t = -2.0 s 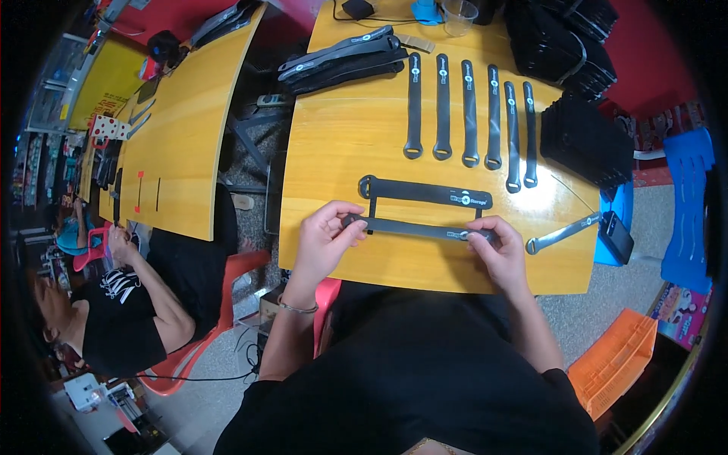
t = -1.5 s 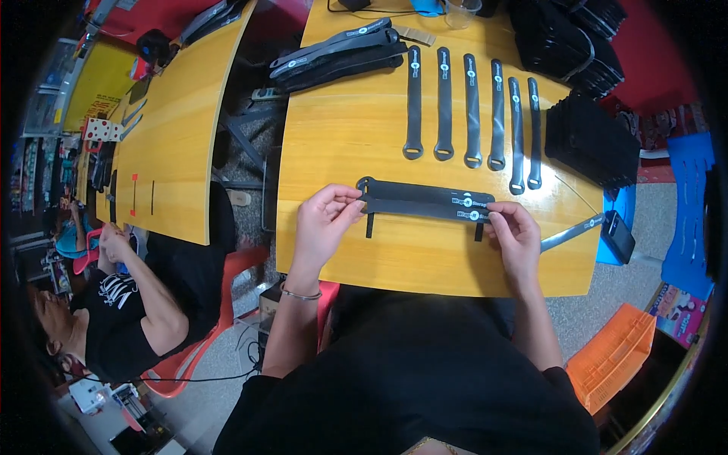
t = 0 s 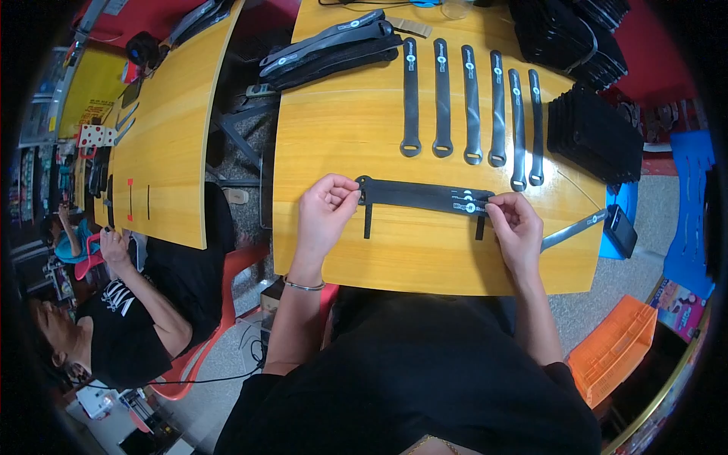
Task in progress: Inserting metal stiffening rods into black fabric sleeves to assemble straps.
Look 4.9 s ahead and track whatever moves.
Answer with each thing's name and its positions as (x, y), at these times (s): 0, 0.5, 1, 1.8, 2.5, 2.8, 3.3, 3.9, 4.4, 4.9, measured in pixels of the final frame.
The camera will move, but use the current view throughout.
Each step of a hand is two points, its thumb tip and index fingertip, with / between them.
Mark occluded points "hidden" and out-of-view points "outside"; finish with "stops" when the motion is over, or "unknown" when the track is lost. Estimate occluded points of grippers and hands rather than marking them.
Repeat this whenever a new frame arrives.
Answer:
right hand: (492, 204)/(496, 200) (491, 204)/(496, 200) (491, 203)/(496, 196) (488, 204)/(501, 200) (491, 202)/(507, 207) (490, 202)/(506, 207) (490, 201)/(506, 206) (489, 200)/(505, 203) (490, 199)/(505, 197) (559, 224)/(554, 234)

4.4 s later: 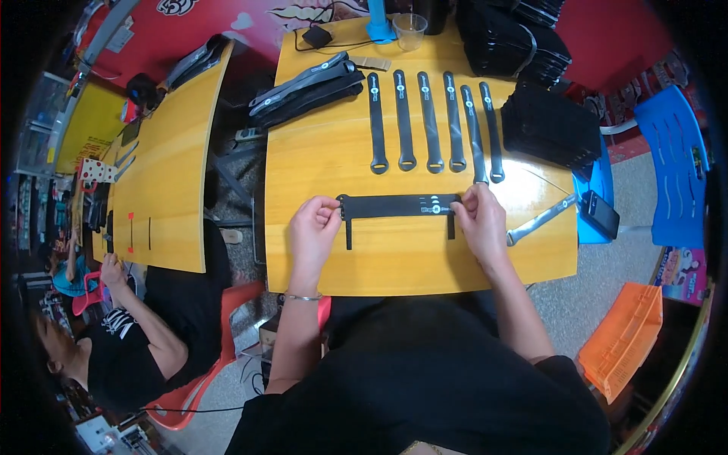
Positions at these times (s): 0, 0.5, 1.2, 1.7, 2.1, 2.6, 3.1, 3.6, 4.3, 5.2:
black strap with white logo: (377, 122) (377, 122) (377, 122) (377, 122) (361, 128) (321, 189) (376, 266) (397, 233) (397, 221) (398, 217)
left hand: (340, 209)/(338, 205) (339, 208)/(337, 205) (426, 241)/(422, 222) (383, 160)/(369, 146) (346, 162)/(337, 151) (286, 212)/(284, 208) (335, 272)/(340, 262) (342, 240)/(344, 233) (336, 224)/(335, 218) (340, 218)/(336, 212)
right hand: (460, 202)/(472, 198) (512, 199)/(511, 209) (613, 450)/(576, 438) (619, 416)/(579, 407) (590, 319)/(540, 314) (434, 288)/(443, 248) (432, 264)/(422, 253) (461, 224)/(459, 214) (471, 216)/(471, 210) (467, 217)/(474, 208)

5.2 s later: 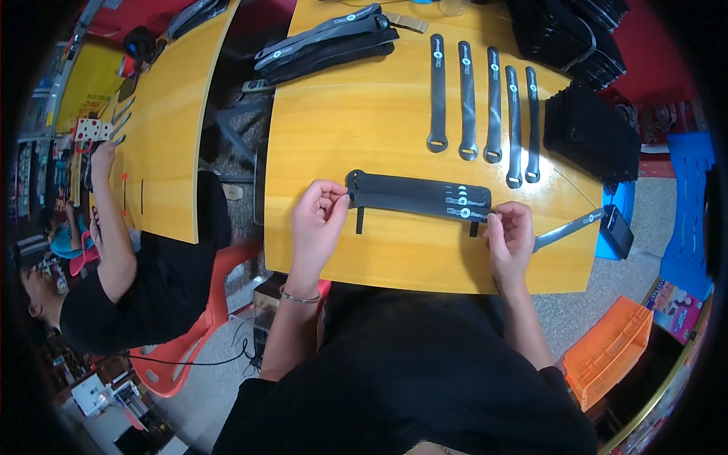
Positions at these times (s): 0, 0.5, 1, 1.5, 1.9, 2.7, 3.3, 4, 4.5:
black strap with white logo: (417, 205) (418, 203) (419, 201) (419, 201) (420, 200) (425, 198) (433, 197) stops

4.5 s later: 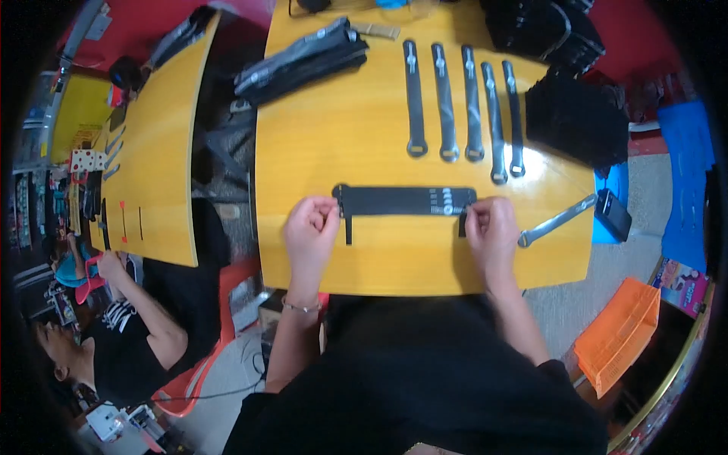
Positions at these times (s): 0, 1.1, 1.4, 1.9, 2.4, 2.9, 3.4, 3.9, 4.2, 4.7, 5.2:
black strap with white logo: (414, 98) (414, 98) (414, 98) (371, 101) (313, 143) (317, 258) (377, 296) (401, 251) (396, 247) (373, 261) (370, 264)
left hand: (337, 209)/(335, 206) (419, 235)/(406, 197) (428, 185)/(417, 160) (364, 139)/(341, 119) (275, 171)/(272, 160) (262, 244)/(259, 240) (332, 283)/(334, 272) (343, 252)/(347, 246) (333, 247)/(332, 241) outside outside
right hand: (476, 207)/(483, 206) (457, 240)/(466, 211) (474, 230)/(474, 220) (470, 234)/(468, 221) (460, 240)/(457, 228) (400, 275)/(393, 249) (429, 318)/(431, 290) (467, 249)/(465, 241) (465, 239)/(464, 233) (437, 257)/(439, 250) (436, 255)/(440, 251)

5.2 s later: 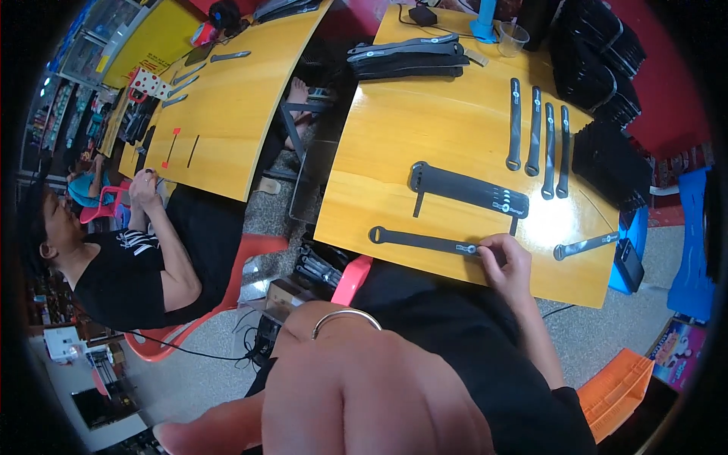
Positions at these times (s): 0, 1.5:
black strap with white logo: (425, 241) (439, 232)
left hand: (150, 416)/(322, 434) (389, 221)/(382, 217)

